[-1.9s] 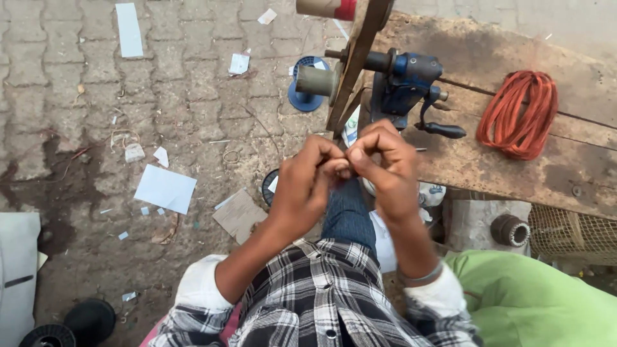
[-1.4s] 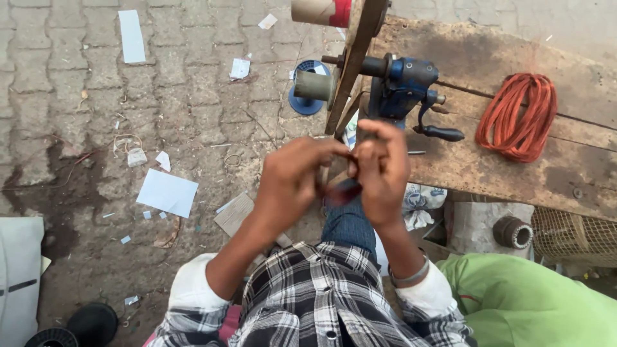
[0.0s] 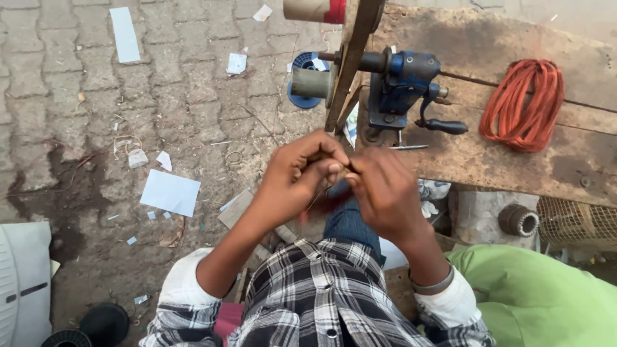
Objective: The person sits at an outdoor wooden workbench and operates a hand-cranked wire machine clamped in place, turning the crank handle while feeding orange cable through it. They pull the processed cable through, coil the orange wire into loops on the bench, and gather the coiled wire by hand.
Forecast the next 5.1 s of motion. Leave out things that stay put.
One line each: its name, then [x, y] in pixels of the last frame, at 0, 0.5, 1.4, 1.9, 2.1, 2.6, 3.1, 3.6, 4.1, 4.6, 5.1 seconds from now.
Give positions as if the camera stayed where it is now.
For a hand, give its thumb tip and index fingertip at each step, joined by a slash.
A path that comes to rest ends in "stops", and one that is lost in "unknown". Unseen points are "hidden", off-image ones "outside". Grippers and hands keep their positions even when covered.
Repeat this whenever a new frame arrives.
small copper wire coil: [323, 198] [342, 168] [519, 84] stops
winding machine crank handle: [444, 125] [444, 125] [418, 119] [429, 137] [431, 141] [466, 127] [473, 86] [473, 40] [450, 30] [424, 64] [420, 103]
wooden winding arm with two spools: [350, 58] [350, 58] [325, 53] [343, 69] [346, 65] [351, 57] [334, 66] [332, 65] [326, 58] [326, 64] [336, 80]
long copper wire coil: hidden hidden hidden hidden hidden hidden hidden hidden [290, 52] [293, 57] [314, 72]
left hand: [334, 166]/[342, 163] [307, 125]/[310, 100] [297, 19]/outside [303, 179]/[315, 194] [304, 185]/[314, 201] [301, 195]/[300, 217] [293, 190]/[294, 213] [293, 193]/[297, 216] [291, 194]/[297, 216] [295, 193]/[299, 216] [302, 191]/[305, 214]
right hand: [353, 168]/[354, 165] [373, 203]/[372, 202] [407, 124]/[428, 109] [419, 144]/[428, 141] [432, 145]/[435, 137] [470, 111]/[473, 110] [480, 58]/[481, 57] [473, 15]/[481, 18] [440, 27]/[461, 6] [425, 65]/[427, 52] [415, 108]/[422, 104]

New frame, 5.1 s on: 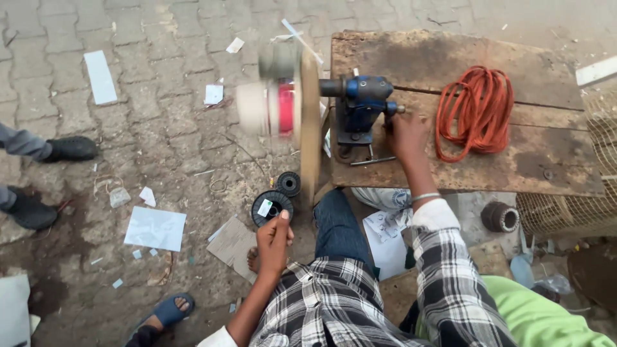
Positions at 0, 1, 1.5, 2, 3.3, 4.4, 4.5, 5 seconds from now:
winding machine crank handle: [390, 120] [433, 127] [434, 56] [404, 69] [436, 128] [409, 102] [405, 108] [409, 156]
wooden winding arm with two spools: [309, 106] [312, 85] [314, 84] [315, 90] [317, 86] [324, 86] [324, 86] [325, 95]
long copper wire coil: [285, 101] [280, 82] [277, 76] [280, 82] [284, 78] [287, 82] [286, 77] [288, 94]
left hand: [284, 215]/[289, 238] [290, 216]/[294, 238] [289, 217]/[295, 239] [288, 219]/[294, 240] [293, 223]/[300, 244] [293, 216]/[298, 237] stops
right hand: [387, 126]/[393, 122] [443, 107]/[438, 106] [436, 42]/[441, 38] [395, 75]/[410, 55] [433, 110]/[440, 105] [398, 97]/[407, 90] [392, 108]/[398, 109] [409, 159]/[410, 150]

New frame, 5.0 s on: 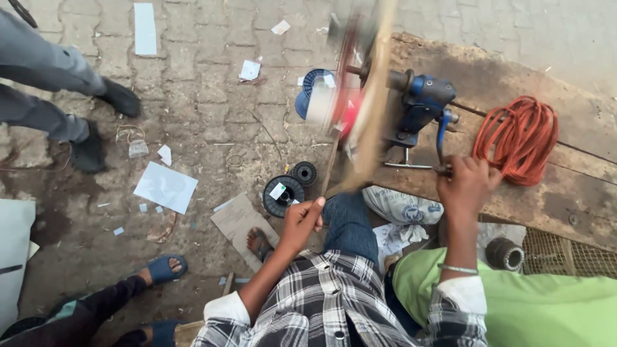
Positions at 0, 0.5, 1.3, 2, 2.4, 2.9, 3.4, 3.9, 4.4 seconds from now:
winding machine crank handle: [444, 168] [496, 115] [456, 92] [445, 167] [494, 134] [496, 60] [452, 121] [443, 161] [503, 128]
wooden winding arm with two spools: [374, 92] [370, 82] [370, 85] [375, 96] [386, 99] [379, 88] [378, 95] [385, 96] [392, 67]
long copper wire coil: [343, 82] [343, 62] [347, 67] [345, 87] [360, 86] [353, 66] [352, 75] [354, 71] [368, 50]
right hand: [444, 170]/[447, 162] [502, 106]/[501, 106] [450, 102]/[454, 84] [445, 169]/[451, 163] [508, 124]/[503, 118] [491, 61]/[500, 53] [441, 109]/[452, 103] [445, 163]/[446, 158] [496, 108]/[501, 111]

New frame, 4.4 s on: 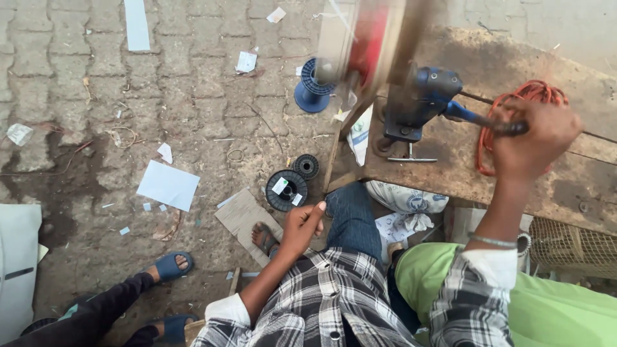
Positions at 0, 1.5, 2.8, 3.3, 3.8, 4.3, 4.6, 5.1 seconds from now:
winding machine crank handle: [509, 127] [448, 163] [455, 111] [440, 159] [497, 124] [490, 55] [454, 87] [437, 148]
wooden winding arm with two spools: [390, 63] [373, 83] [372, 78] [385, 80] [365, 77] [368, 78] [364, 81] [371, 90]
long copper wire coil: [364, 46] [341, 75] [346, 67] [340, 62] [340, 53] [342, 58] [338, 66] [338, 81]
right hand: [502, 106]/[507, 109] [447, 163]/[449, 157] [454, 90]/[464, 92] [445, 166]/[445, 155] [504, 113]/[499, 107] [497, 61]/[485, 51] [455, 91]/[450, 82] [435, 158]/[437, 151]

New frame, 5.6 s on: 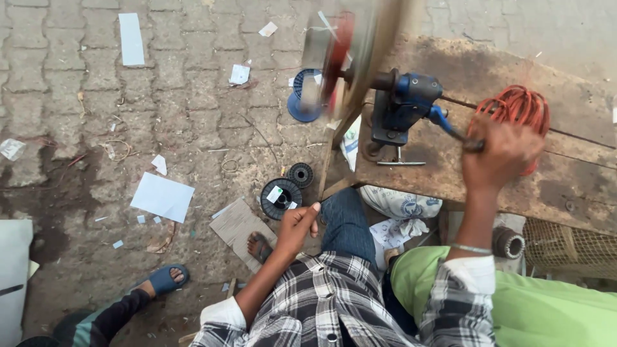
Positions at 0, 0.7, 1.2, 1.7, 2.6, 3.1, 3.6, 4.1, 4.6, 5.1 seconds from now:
winding machine crank handle: [472, 145] [463, 66] [430, 127] [449, 164] [459, 69] [427, 135] [465, 155] [491, 61] [444, 114] [436, 162]
wooden winding arm with two spools: [364, 72] [361, 81] [362, 88] [359, 79] [372, 99] [360, 90] [360, 77] [361, 91] [361, 86] [361, 78]
long copper wire coil: [336, 58] [338, 56] [335, 72] [335, 58] [335, 76] [333, 73] [337, 54] [332, 74] [335, 74] [335, 67]
right hand: [482, 126]/[478, 121] [465, 67]/[464, 58] [427, 130]/[431, 124] [457, 155]/[455, 149] [468, 71]/[456, 66] [429, 142]/[427, 139] [475, 139]/[467, 134] [499, 52]/[489, 46] [442, 99]/[442, 96] [443, 168]/[442, 157]

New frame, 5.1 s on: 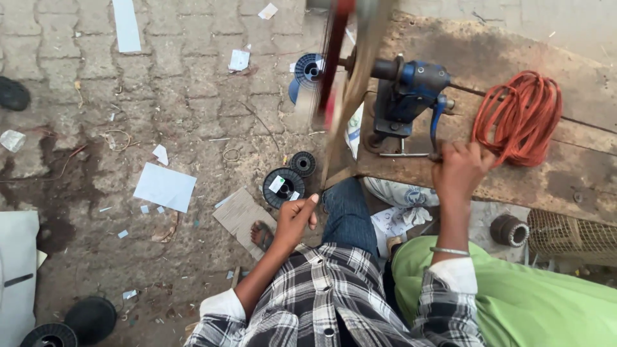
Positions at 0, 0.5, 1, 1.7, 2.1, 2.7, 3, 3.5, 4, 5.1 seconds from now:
winding machine crank handle: [436, 155] [496, 99] [468, 53] [434, 147] [481, 137] [459, 50] [443, 110] [422, 130] stops
wooden winding arm with two spools: [360, 67] [379, 80] [362, 79] [363, 82] [365, 71] [357, 67] [365, 87] [355, 88] [355, 56] [371, 28]
long copper wire coil: [333, 56] [336, 65] [333, 59] [330, 58] [335, 58] [327, 44] [331, 73] [323, 67] [317, 57] hidden
left hand: [314, 198]/[314, 222] [314, 200]/[314, 224] [315, 199]/[314, 224] [315, 200]/[315, 223] [315, 203]/[313, 226] [310, 193]/[303, 221] [310, 186]/[301, 211] [314, 150]/[307, 180] [305, 170]/[316, 201] [328, 48]/[335, 39]
right hand: [443, 161]/[442, 150] [510, 86]/[497, 84] [476, 57]/[466, 47] [437, 159]/[437, 147] [491, 123]/[482, 120] [467, 52]/[458, 44] [434, 90]/[436, 92] [419, 134]/[427, 122] [491, 65]/[560, 52] [280, 84]/[261, 56]

